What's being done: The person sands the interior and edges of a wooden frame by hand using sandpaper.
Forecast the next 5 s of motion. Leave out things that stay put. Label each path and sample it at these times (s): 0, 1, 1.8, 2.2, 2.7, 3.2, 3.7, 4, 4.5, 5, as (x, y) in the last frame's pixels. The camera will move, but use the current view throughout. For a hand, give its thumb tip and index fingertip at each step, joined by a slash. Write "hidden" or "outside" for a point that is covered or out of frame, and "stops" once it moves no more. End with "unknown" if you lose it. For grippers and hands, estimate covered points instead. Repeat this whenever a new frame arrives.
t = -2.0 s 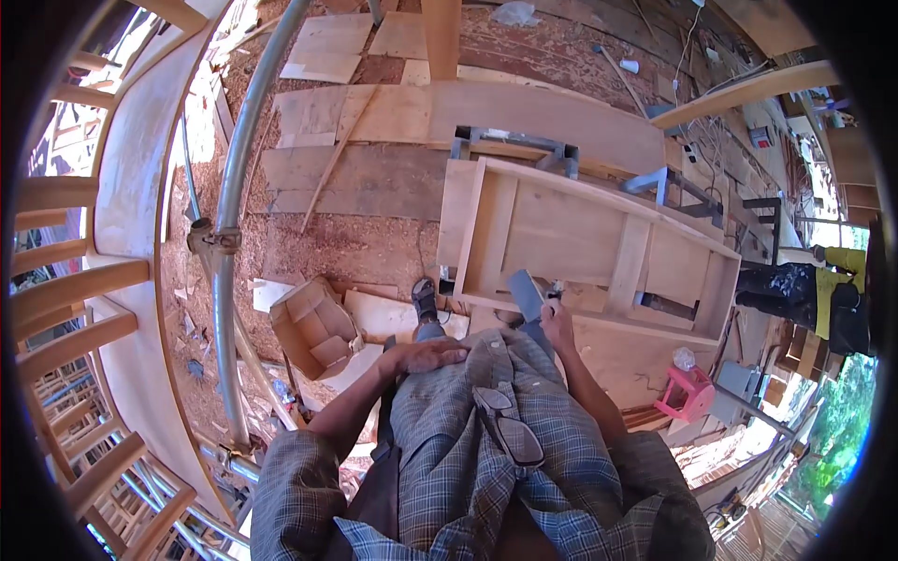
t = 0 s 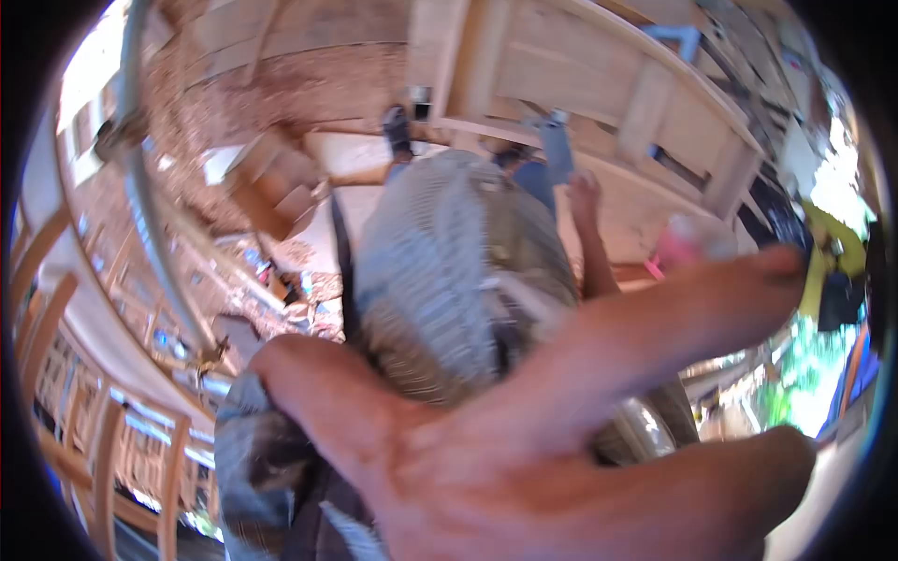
flat gray rectangular sanding tool: (557, 149) (477, 155) (548, 179) (579, 191) (560, 231) (557, 248) (554, 264) (595, 269) (573, 264) (662, 296)
left hand: outside (372, 179)/(367, 173) (464, 142)/(462, 136) (626, 193)/(633, 181) outside unknown
right hand: (571, 175)/(573, 174) (507, 154)/(509, 155) (492, 145)/(490, 135) (580, 211)/(579, 213) (560, 255)/(557, 254) (574, 247)/(568, 249) (552, 277)/(553, 273) (593, 285)/(592, 280) (574, 279)/(572, 274) (661, 312)/(662, 307)

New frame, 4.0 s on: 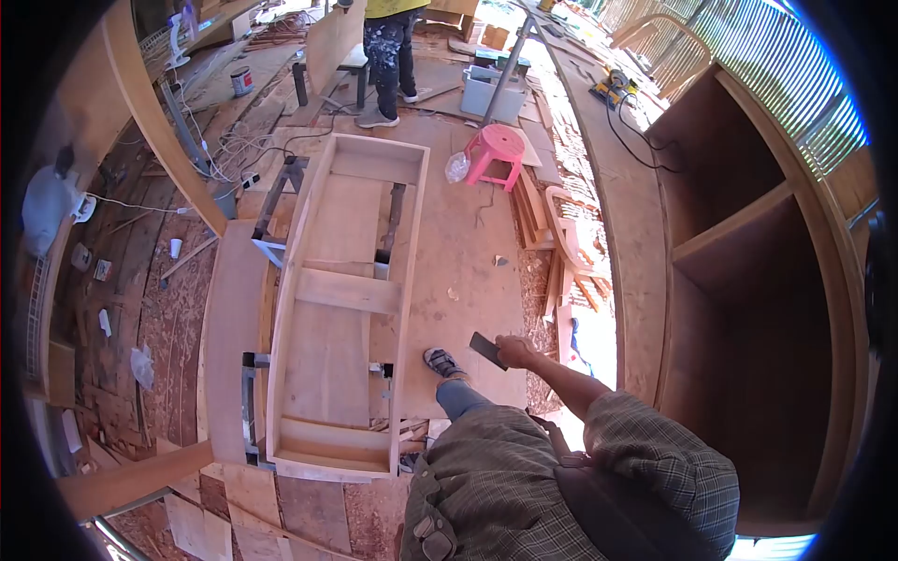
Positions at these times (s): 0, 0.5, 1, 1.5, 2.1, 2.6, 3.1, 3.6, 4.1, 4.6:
flat gray rectangular sanding tool: (488, 351) (490, 368) (500, 265) (533, 228) (533, 244) (527, 230) (525, 237) (532, 237) (530, 226) (531, 221)
left hand: (387, 516)/(379, 508) (415, 497)/(409, 490) (370, 423)/(366, 415) (498, 274)/(498, 269) (555, 197)/(573, 181) (535, 140)/(557, 161) (525, 198)/(524, 173) (415, 130)/(419, 149) (509, 106)/(514, 112) (468, 117)/(465, 129)
right hand: (503, 352)/(501, 348) (503, 365)/(501, 362) (516, 260)/(512, 256) (547, 218)/(542, 219) (546, 235)/(548, 238) (537, 219)/(538, 222) (534, 223)/(533, 224) (537, 223)/(540, 225) (542, 213)/(545, 217) (545, 212)/(544, 213)

